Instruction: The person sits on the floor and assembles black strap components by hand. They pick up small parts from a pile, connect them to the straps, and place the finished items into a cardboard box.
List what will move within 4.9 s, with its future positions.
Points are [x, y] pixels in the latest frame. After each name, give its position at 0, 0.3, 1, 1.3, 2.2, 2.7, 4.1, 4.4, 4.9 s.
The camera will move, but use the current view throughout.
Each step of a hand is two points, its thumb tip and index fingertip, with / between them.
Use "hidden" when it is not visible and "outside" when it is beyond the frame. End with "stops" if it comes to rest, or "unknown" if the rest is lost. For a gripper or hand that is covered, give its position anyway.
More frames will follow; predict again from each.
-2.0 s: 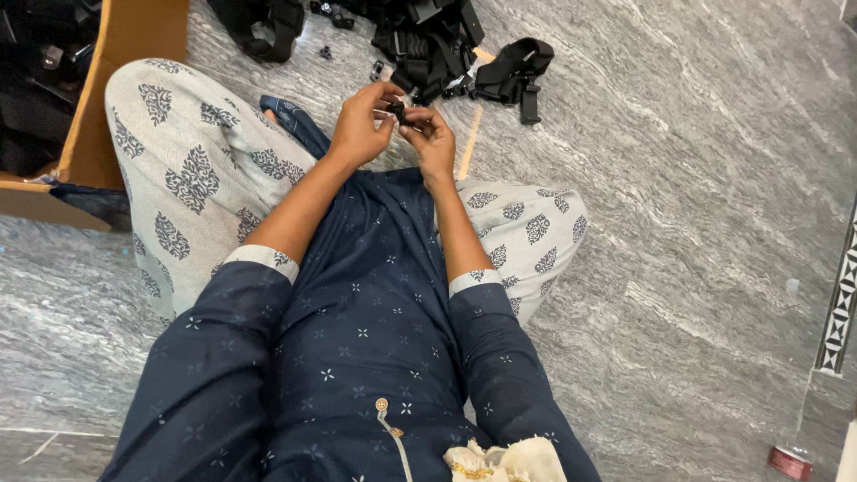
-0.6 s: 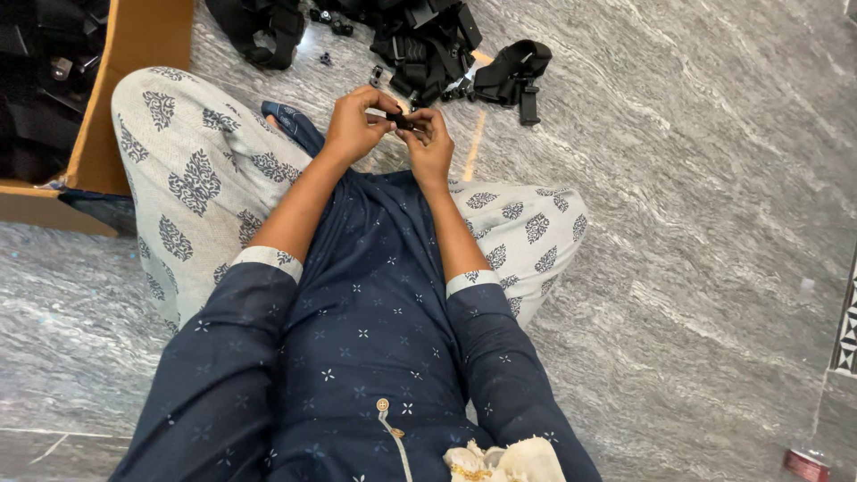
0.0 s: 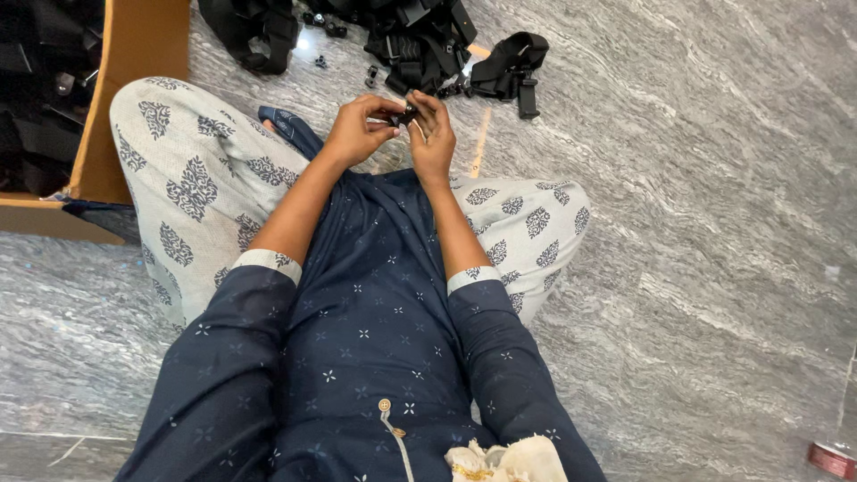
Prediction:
left hand: [396, 133]/[402, 111] [389, 128]/[397, 101] [387, 120]/[389, 107] [388, 120]/[389, 106] [386, 121]/[383, 107] [382, 125]/[382, 113] [386, 124]/[379, 115] [393, 133]/[393, 108] [403, 153]/[411, 106]
right hand: [410, 125]/[420, 98] [412, 118]/[418, 97] [400, 120]/[403, 102] [396, 123]/[401, 102] [396, 126]/[403, 100] [387, 129]/[402, 113] [392, 120]/[395, 107] [397, 112]/[401, 106] [402, 118]/[403, 105]

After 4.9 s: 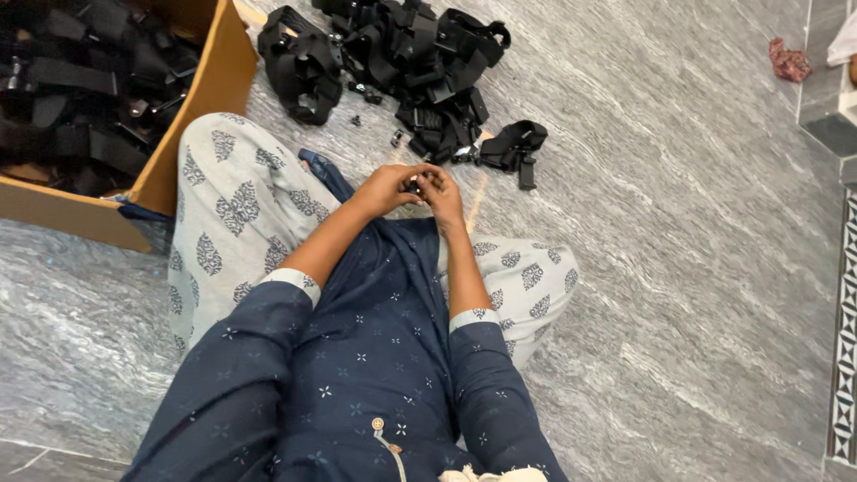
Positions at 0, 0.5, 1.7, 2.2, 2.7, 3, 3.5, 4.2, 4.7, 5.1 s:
black plastic mount with thumb screw: [416, 185] [414, 184] [406, 165] [416, 180] [424, 182] [424, 181] [414, 174] [413, 177] [410, 185] [410, 185]
left hand: [419, 206]/[431, 169] [418, 208]/[423, 172] [399, 173]/[409, 152] [413, 179]/[404, 172] [422, 172]/[415, 170] [422, 183]/[407, 160] [414, 179]/[410, 166] [416, 185]/[407, 170] [405, 192]/[410, 175] [407, 192]/[412, 178]
right hand: [421, 179]/[422, 169] [417, 181]/[426, 171] [404, 197]/[412, 176] [413, 193]/[417, 175] [416, 186]/[419, 167] [418, 184]/[422, 171] [417, 182]/[420, 168] [418, 186]/[418, 173] [419, 196]/[415, 183] [415, 195]/[417, 183]

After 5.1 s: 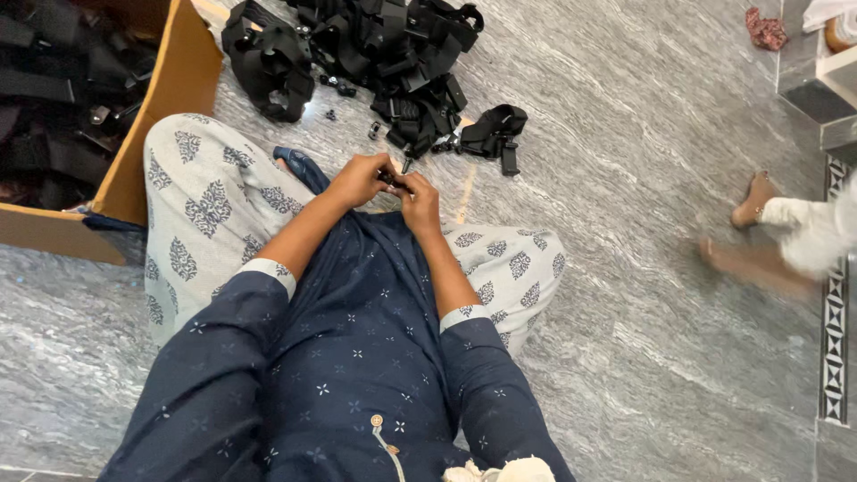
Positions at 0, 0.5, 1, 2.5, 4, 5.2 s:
black plastic mount with thumb screw: [391, 179] [392, 168] [390, 173] [398, 170] [289, 89] hidden
left hand: [388, 186]/[392, 172] [396, 175]/[392, 157] [396, 186]/[390, 168] [396, 167]/[391, 163] [308, 88]/[284, 82] unknown
right hand: [397, 189]/[397, 177] [396, 177]/[399, 164] [399, 182]/[401, 174] [393, 177]/[398, 167] [408, 170]/[408, 165] [407, 171]/[405, 169]

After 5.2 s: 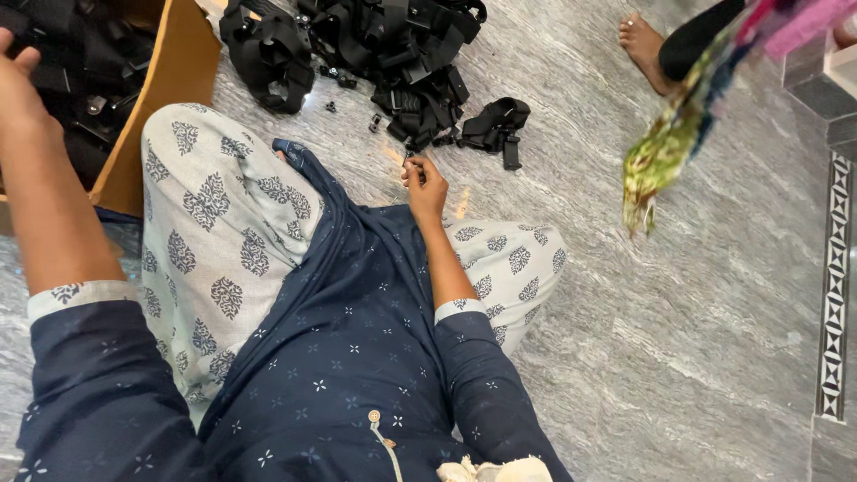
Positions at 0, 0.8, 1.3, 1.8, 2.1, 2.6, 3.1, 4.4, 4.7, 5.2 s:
black thumb screw: [419, 173] [419, 176] [413, 175] [408, 174] [406, 177] [405, 179] [401, 179] [405, 171] stops
small black connector with metal nut: [375, 122] [388, 157] [394, 174] [397, 179] [396, 178] [400, 179] [396, 180] [398, 170] stops
small black plastic clip: [331, 107] [331, 107] [331, 107] [331, 107] [331, 107] [331, 107] hidden [386, 168] stops
right hand: [408, 164]/[407, 162] [407, 167]/[406, 166] [402, 167]/[402, 166] [404, 174]/[405, 162] [401, 181]/[400, 165] [392, 188]/[397, 171] [389, 190]/[393, 172] [393, 173]/[396, 165] stops

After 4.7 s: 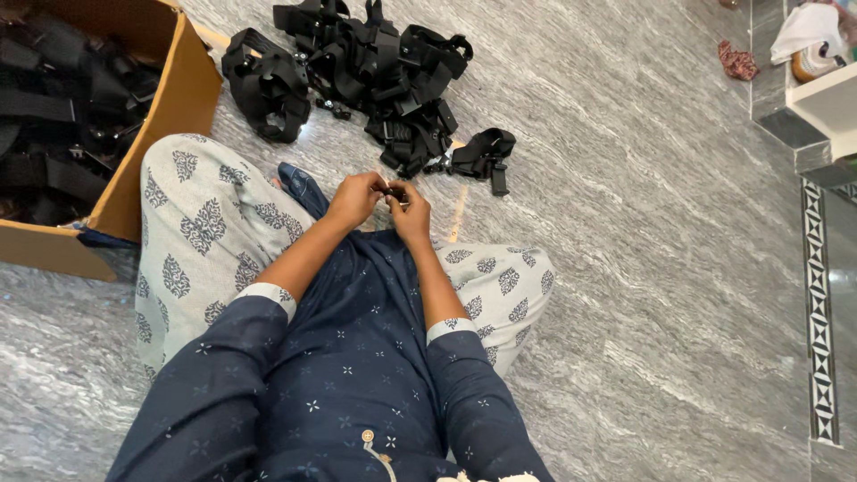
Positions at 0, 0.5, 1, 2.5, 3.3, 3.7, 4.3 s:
black thumb screw: [399, 195] [399, 197] [401, 192] [396, 187] [399, 187] [396, 196] [445, 202]
small black connector with metal nut: [394, 193] [393, 195] [396, 188] [389, 184] [391, 185] [390, 194] [439, 199]
right hand: [388, 196]/[390, 184] [384, 197]/[390, 185] [392, 195]/[394, 183] [386, 195]/[392, 176] [395, 192]/[400, 177] [386, 203]/[391, 185] [433, 196]/[448, 194]

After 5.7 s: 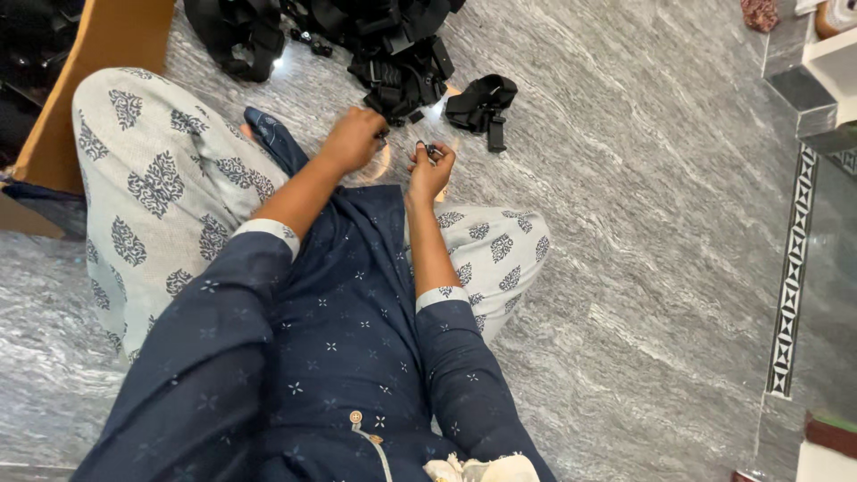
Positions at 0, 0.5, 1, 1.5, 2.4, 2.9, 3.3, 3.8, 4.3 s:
black thumb screw: [434, 153] [434, 151] [433, 151] [417, 137] [391, 136] stops
small black connector with metal nut: [428, 150] [430, 148] [428, 148] [413, 134] [394, 136] [408, 139] stops
small black plastic clip: [380, 138] [375, 143] [370, 148] [363, 155] stops
black plastic buckle mount: hidden [393, 122] [387, 133] [371, 121] [371, 135] [360, 135] stops
left hand: [375, 142]/[380, 129] [387, 151]/[394, 131] [383, 139]/[384, 137] [372, 130]/[372, 117] [370, 143]/[370, 131] [315, 172]/[289, 146] [278, 97]/[277, 89] [266, 111]/[261, 100] [255, 118]/[252, 112]
right hand: [420, 144]/[435, 143] [419, 143]/[432, 143] [417, 142]/[431, 142] [402, 132]/[411, 124] [384, 140]/[391, 126] [397, 139]/[406, 129] stops

